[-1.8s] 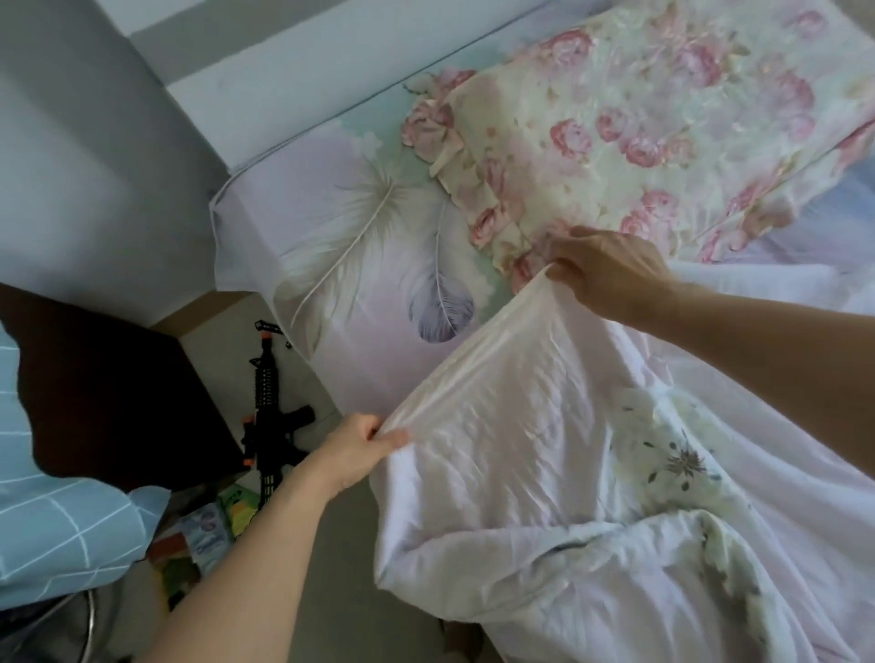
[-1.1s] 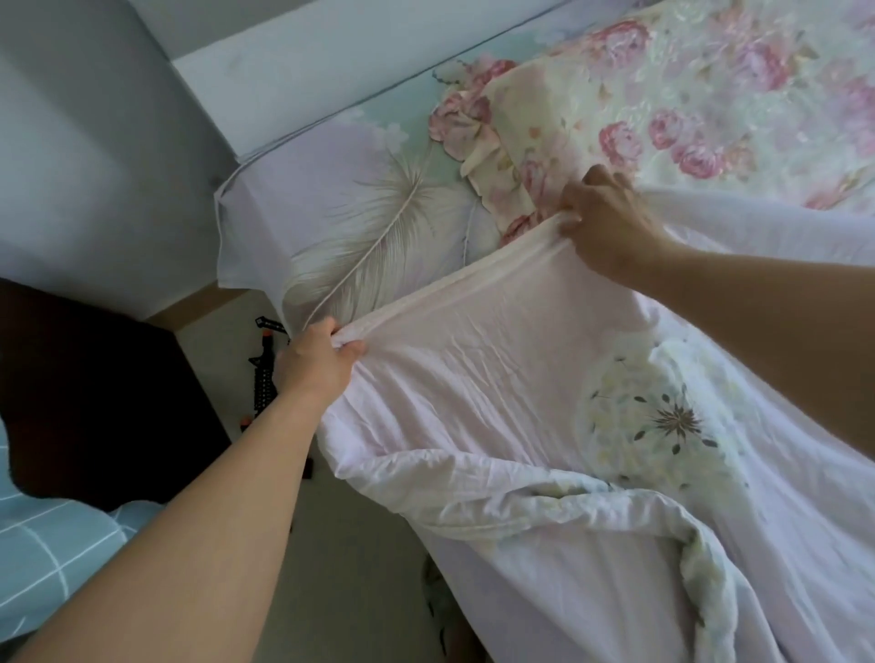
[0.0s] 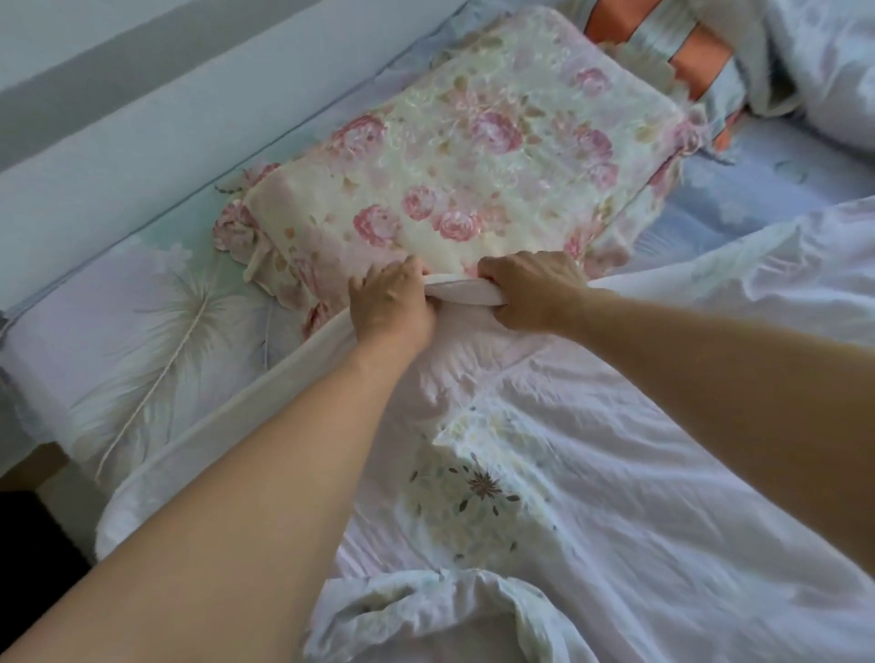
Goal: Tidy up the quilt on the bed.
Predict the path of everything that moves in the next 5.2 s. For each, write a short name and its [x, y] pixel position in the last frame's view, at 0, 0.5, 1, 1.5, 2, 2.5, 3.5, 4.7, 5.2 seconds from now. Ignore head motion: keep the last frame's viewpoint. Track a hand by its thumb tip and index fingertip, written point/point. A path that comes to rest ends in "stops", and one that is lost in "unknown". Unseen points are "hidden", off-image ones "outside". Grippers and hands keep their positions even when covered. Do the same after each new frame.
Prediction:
pale lilac quilt with dandelion print: [602, 492] [623, 464] [580, 412] [589, 431] [632, 456] [617, 588] outside outside outside
left hand: [420, 289]/[420, 268] [446, 303]/[432, 302] [391, 261]/[384, 261] [391, 318]/[395, 288] [400, 537]/[389, 507] outside outside outside outside
right hand: [498, 297]/[488, 286] [623, 263]/[624, 275] [503, 174]/[498, 123] [484, 253]/[486, 222] [455, 462]/[465, 422] outside outside outside outside

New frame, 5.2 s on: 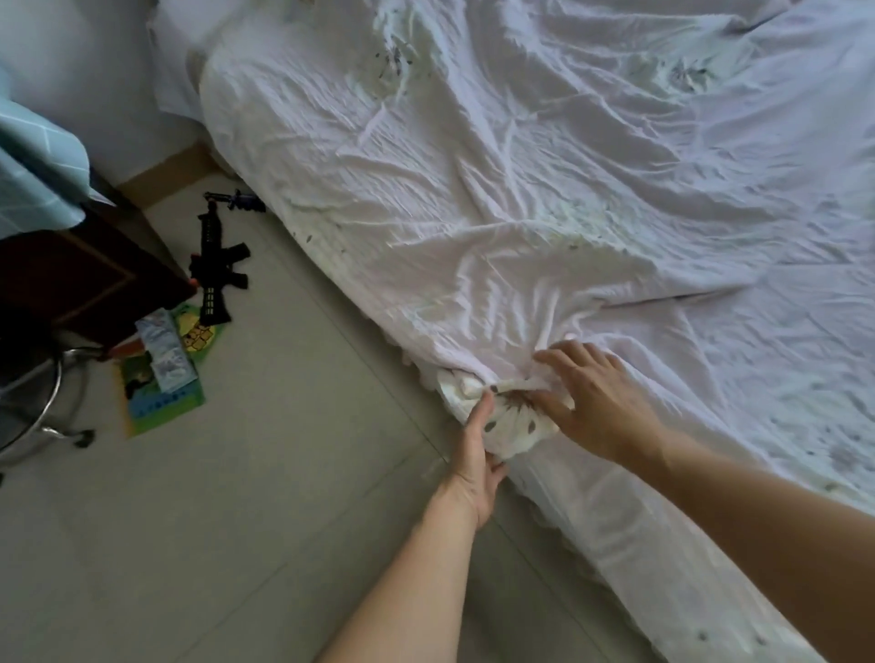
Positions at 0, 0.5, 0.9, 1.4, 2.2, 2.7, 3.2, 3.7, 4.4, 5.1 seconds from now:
pale lilac quilt with dandelion print: [615, 219] [813, 344] outside outside outside outside outside outside outside outside
left hand: [497, 391]/[514, 402] [730, 561]/[625, 506] [772, 661]/[752, 640] outside outside outside outside outside outside outside
right hand: [530, 391]/[533, 355] [820, 570]/[792, 503] outside/[868, 610] outside outside outside outside outside outside outside

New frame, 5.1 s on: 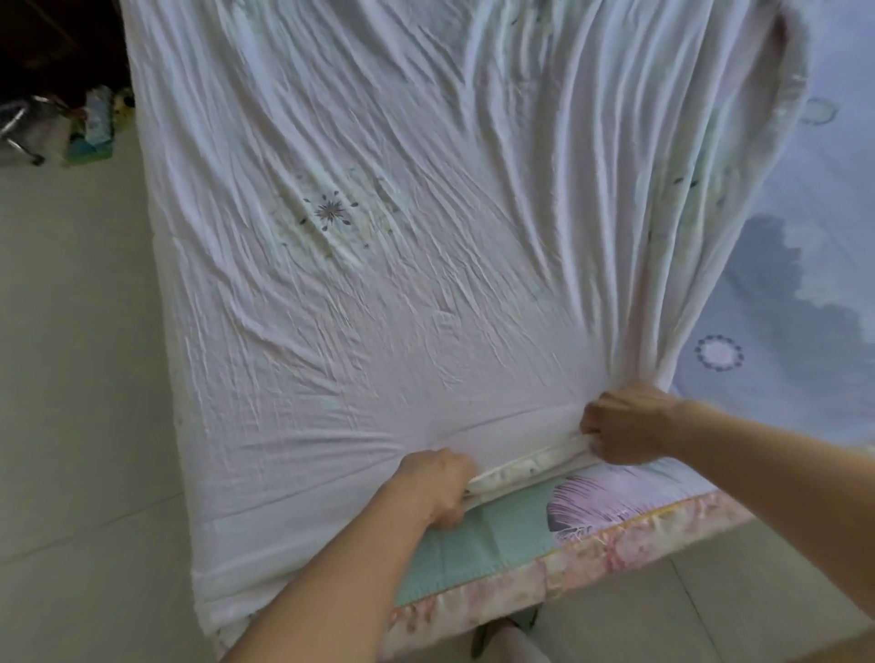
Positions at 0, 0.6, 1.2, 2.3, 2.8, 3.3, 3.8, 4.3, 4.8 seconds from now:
pale lilac quilt with dandelion print: [451, 219] [453, 215] [473, 173] [557, 124] [614, 98] [687, 47] [681, 45] [701, 60] [768, 18]
left hand: [457, 500]/[464, 480] [519, 539]/[513, 532] [691, 395]/[683, 352] [811, 393]/[774, 394] [828, 300]/[829, 275] outside/[870, 176] outside outside outside
right hand: [596, 436]/[600, 442] [640, 486]/[599, 487] [724, 342]/[685, 287] [821, 343]/[801, 347] outside/[846, 314] outside outside outside outside

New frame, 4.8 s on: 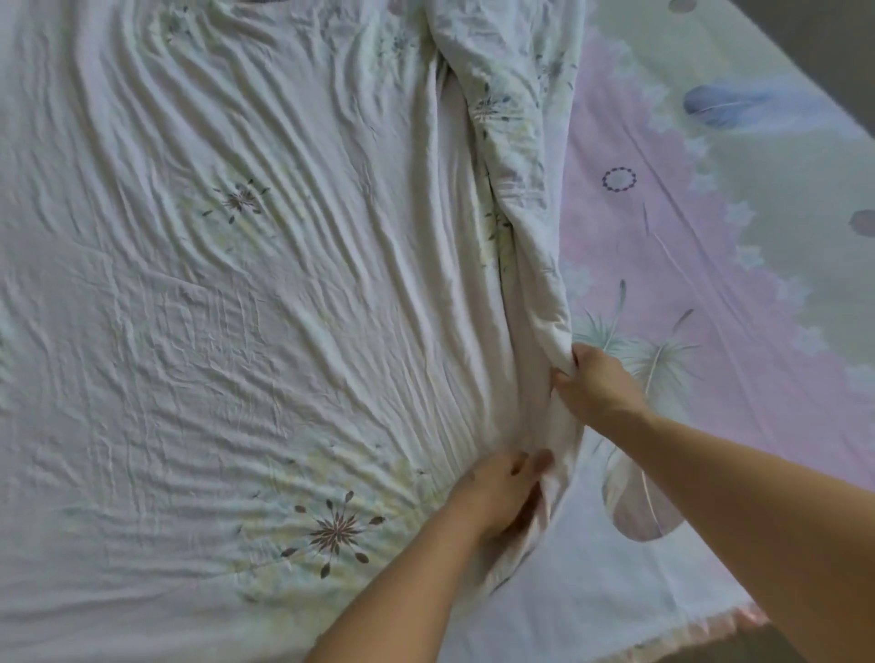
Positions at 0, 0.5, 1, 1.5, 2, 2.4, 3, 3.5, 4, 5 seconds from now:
pale lilac quilt with dandelion print: [260, 273] [383, 240] [426, 213] [600, 118] [757, 50] outside outside outside outside [551, 10]
left hand: [554, 450]/[539, 490] [651, 307]/[647, 293] [814, 442]/[826, 431] outside/[852, 222] outside outside outside outside outside [713, 45]/[661, 51]
right hand: [556, 371]/[563, 375] [667, 413]/[696, 418] [726, 268]/[763, 273] outside outside outside outside outside outside outside

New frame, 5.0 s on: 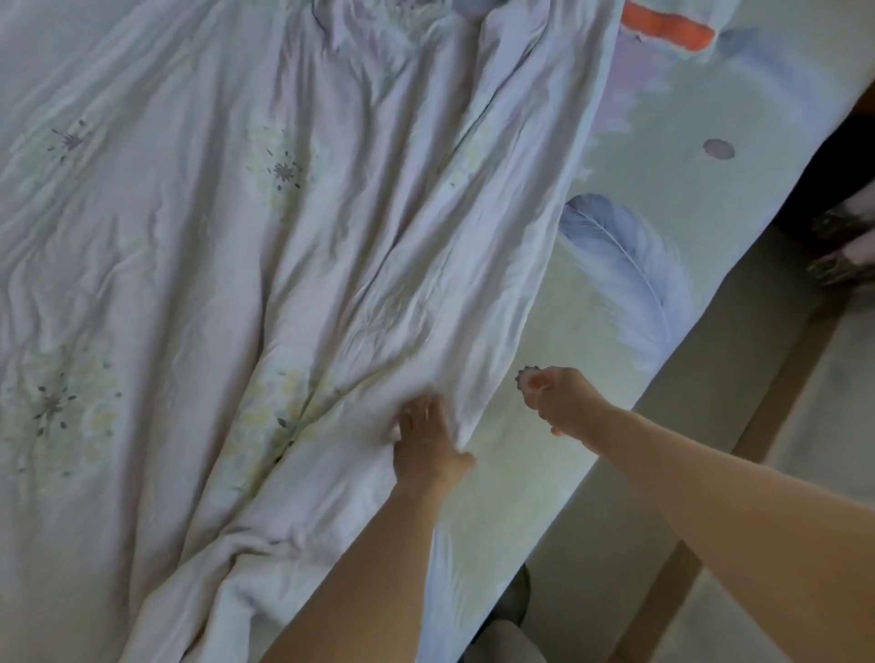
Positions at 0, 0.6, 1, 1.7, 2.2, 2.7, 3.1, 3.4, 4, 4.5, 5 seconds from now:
pale lilac quilt with dandelion print: [232, 246] [277, 189] [333, 157] [400, 77] [455, 78] [470, 49] [467, 57] outside outside outside outside
left hand: [468, 452]/[436, 394] [498, 423]/[506, 431] [516, 326]/[522, 333] [639, 161]/[621, 155] [609, 124]/[581, 107] [669, 98]/[664, 109] [611, 29]/[570, 60] [632, 29]/[622, 35] outside outside outside
right hand: [525, 390]/[521, 385] [565, 330]/[544, 333] [583, 323]/[565, 299] [666, 126]/[655, 132] [655, 62]/[638, 65] [625, 25]/[618, 7] [625, 67]/[607, 59] [666, 15]/[658, 43] outside outside outside

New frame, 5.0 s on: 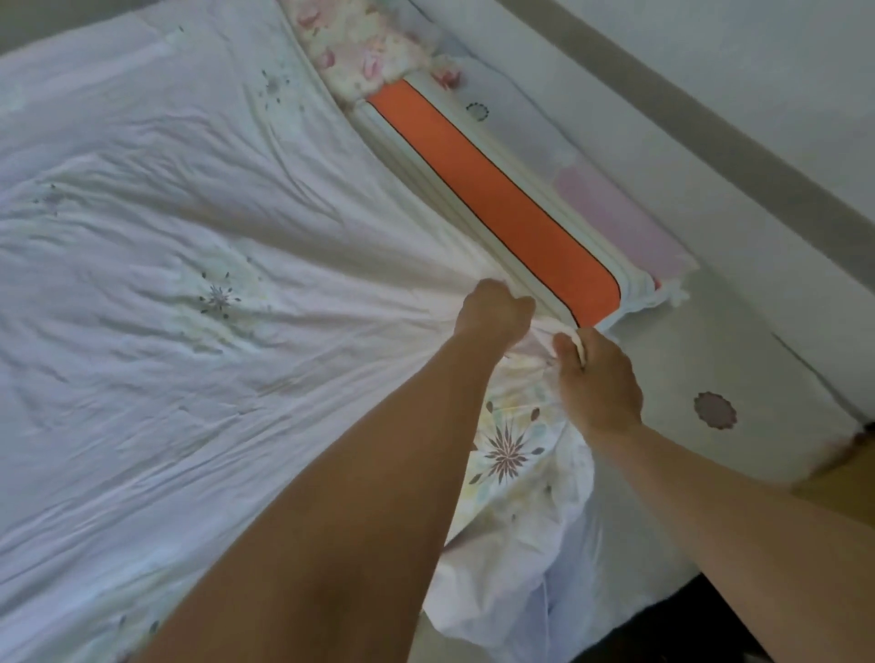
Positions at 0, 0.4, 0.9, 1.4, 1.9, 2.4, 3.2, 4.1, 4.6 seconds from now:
pale lilac quilt with dandelion print: [191, 301] [251, 314] [236, 362] [238, 426] [309, 444] [289, 451] [119, 523] [98, 554] outside
left hand: [522, 308]/[517, 313] [535, 325]/[525, 312] [527, 442]/[512, 448] [473, 624]/[455, 598] outside/[583, 626] outside/[573, 621] outside outside outside
right hand: [568, 335]/[569, 357] [581, 347]/[583, 370] [531, 486]/[566, 473] [567, 506]/[562, 508] [679, 533]/[704, 544] [683, 540]/[687, 516] outside outside outside

